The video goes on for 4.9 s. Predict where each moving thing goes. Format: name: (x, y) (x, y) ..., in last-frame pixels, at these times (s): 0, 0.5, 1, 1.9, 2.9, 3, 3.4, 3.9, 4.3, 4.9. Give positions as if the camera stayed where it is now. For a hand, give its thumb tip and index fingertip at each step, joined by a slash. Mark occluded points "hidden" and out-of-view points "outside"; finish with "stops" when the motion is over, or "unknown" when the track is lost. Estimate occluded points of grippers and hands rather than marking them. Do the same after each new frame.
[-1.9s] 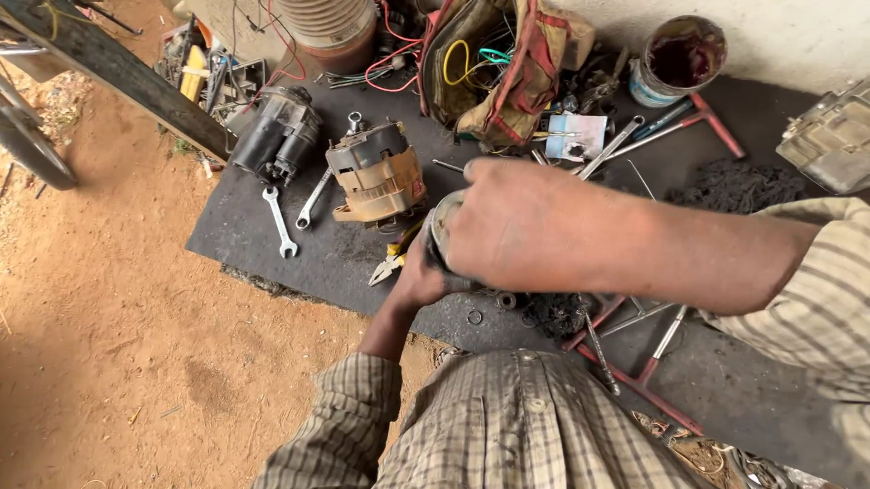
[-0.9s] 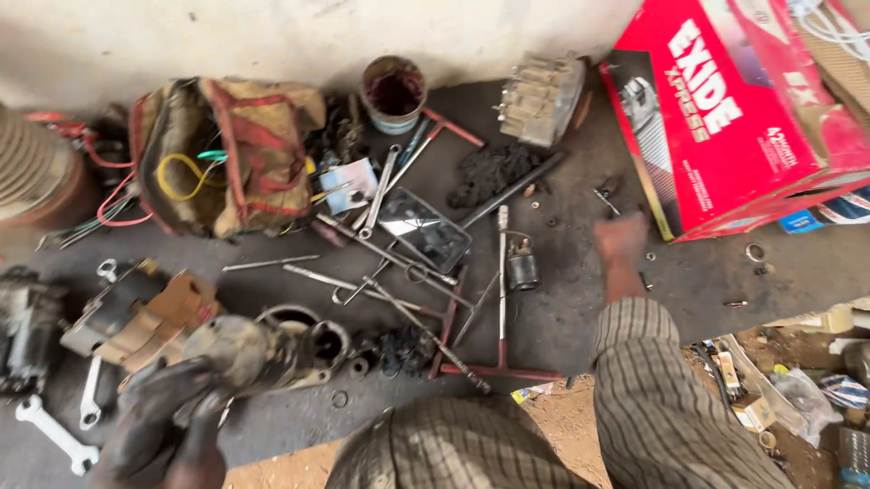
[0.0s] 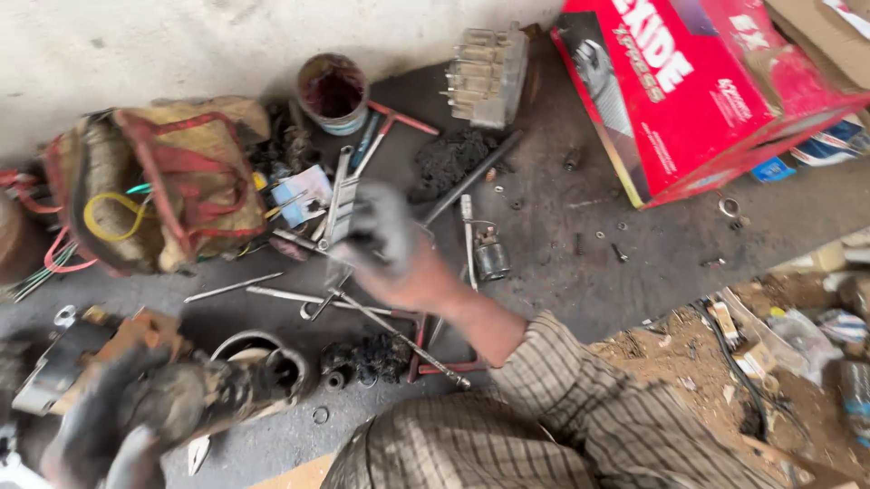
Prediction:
grey cylindrical starter motor: (201, 393) (162, 488) outside outside (100, 479) (90, 477) (139, 464) (114, 479) (140, 470) (132, 468)
long steel bolt: (481, 235) (174, 355) (121, 397) (56, 432) (16, 470) stops
small black greasy rag: (383, 357) (383, 357) (383, 357) (383, 357) (383, 357) (383, 357) (382, 389) (391, 365) (280, 478) (280, 478)
smartphone: (400, 250) (400, 250) (400, 250) (400, 250) (400, 250) (400, 250) (400, 250) (400, 250) (400, 250) (373, 265)
left hand: (156, 418)/(148, 355) outside/(111, 395) outside/(79, 403) outside/(78, 392) (125, 486)/(97, 478) outside/(103, 481) (130, 488)/(144, 472) outside outside/(140, 482) outside/(129, 480)
right hand: (353, 243)/(364, 196) (139, 410)/(105, 324) (95, 424)/(13, 379) (79, 392)/outside (300, 339)/(315, 334) (333, 374)/(342, 361) (371, 431)/(362, 379) (429, 365)/(432, 353) (423, 321)/(444, 292) (375, 305)/(383, 244)

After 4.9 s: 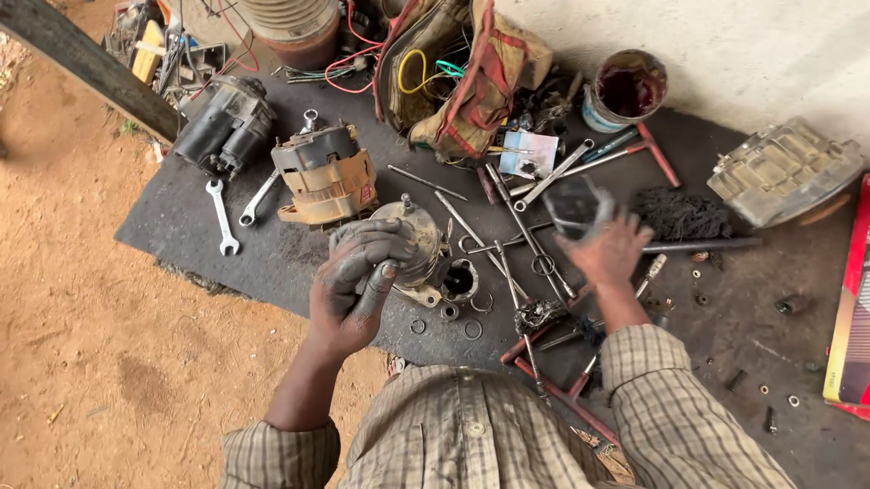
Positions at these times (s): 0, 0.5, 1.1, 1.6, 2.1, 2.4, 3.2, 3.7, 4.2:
grey cylindrical starter motor: (412, 249) (409, 239) (411, 248) (409, 259) (409, 240) (410, 236) (421, 232) (409, 225) hidden
smartphone: (574, 206) (633, 198) (613, 211) stops
steel T-handle socket wrench: (480, 242) (480, 242) (480, 242) (474, 255) (524, 169) (416, 180) (388, 165) (396, 211) (417, 282)
left hand: (396, 263)/(403, 256) (389, 254)/(400, 250) (393, 259)/(403, 251) (448, 255)/(442, 192) (445, 271)/(431, 157) (447, 263)/(435, 176) (453, 254)/(441, 175) (442, 277)/(438, 162) (549, 231)/(550, 102)
right hand: (558, 243)/(604, 193) (595, 237)/(641, 210) (555, 277)/(559, 263) (543, 265)/(559, 238) (596, 108)/(579, 101) (496, 63)/(442, 169) (356, 109)/(341, 203) (394, 169)/(396, 142) (609, 170)/(590, 156)

